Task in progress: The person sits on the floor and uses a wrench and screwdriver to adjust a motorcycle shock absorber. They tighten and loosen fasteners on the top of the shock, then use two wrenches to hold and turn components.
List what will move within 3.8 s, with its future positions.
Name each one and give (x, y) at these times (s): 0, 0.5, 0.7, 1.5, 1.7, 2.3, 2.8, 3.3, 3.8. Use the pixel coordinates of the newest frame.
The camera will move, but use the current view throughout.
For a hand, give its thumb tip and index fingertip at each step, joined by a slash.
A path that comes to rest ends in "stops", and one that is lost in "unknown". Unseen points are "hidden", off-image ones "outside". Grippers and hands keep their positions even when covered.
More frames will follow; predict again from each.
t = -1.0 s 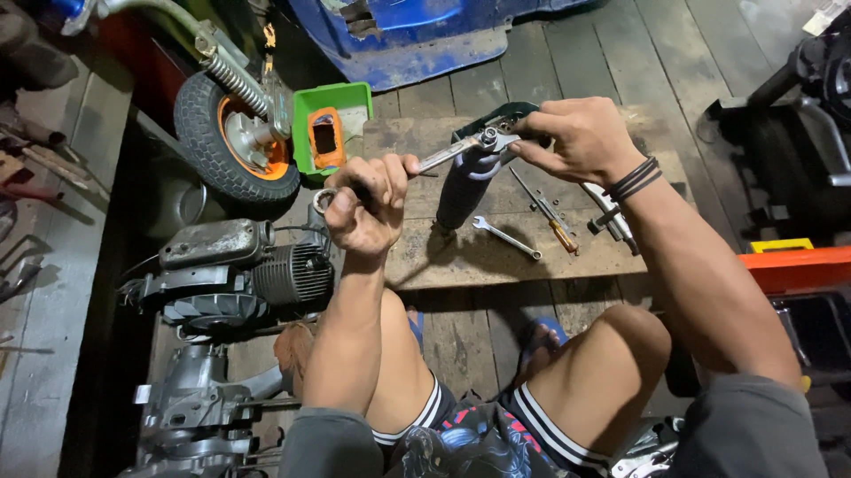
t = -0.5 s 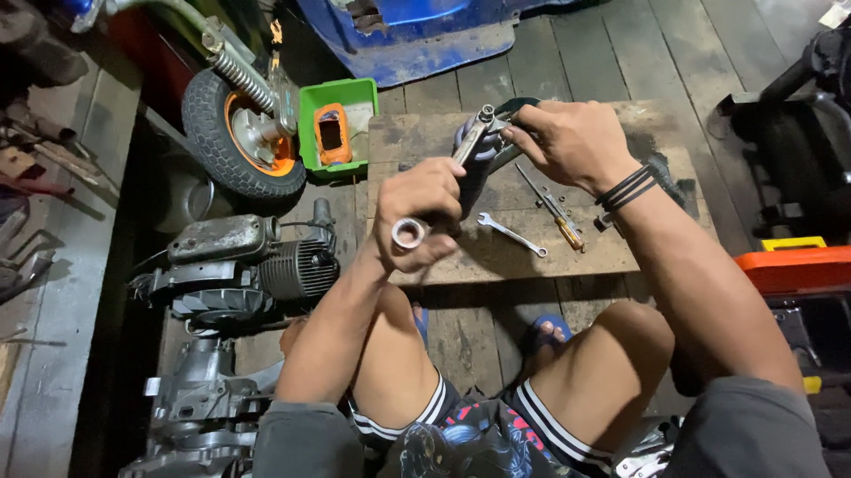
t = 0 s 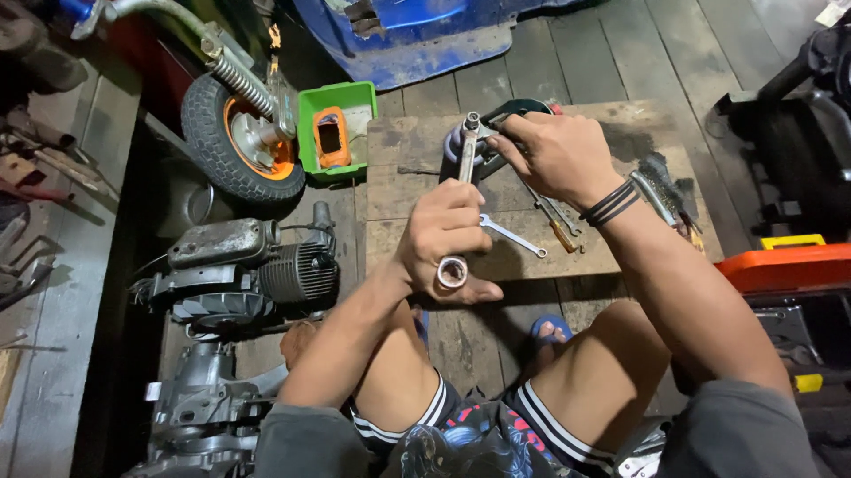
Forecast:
long silver ring wrench: (463, 190) (441, 194) (454, 200) (481, 196) (468, 196) (471, 186) (480, 193) (498, 190) (506, 185)
adjustable wrench: (503, 137) (488, 142) (485, 144) (508, 137) (501, 136) (494, 131) (496, 138) stops
left hand: (502, 290)/(477, 255) (469, 263)/(457, 250) (503, 293)/(482, 264) (543, 276)/(525, 264) (522, 278)/(512, 266) (526, 259)/(521, 251) (548, 266)/(542, 250) (571, 272)/(561, 245) (584, 257)/(577, 240)
right hand: (497, 141)/(508, 138) (485, 146)/(496, 148) (481, 149)/(494, 150) (508, 140)/(538, 147) (499, 142)/(533, 148) (486, 135)/(524, 148) (487, 139)/(522, 152) (503, 150)/(526, 150) (521, 162)/(523, 156)

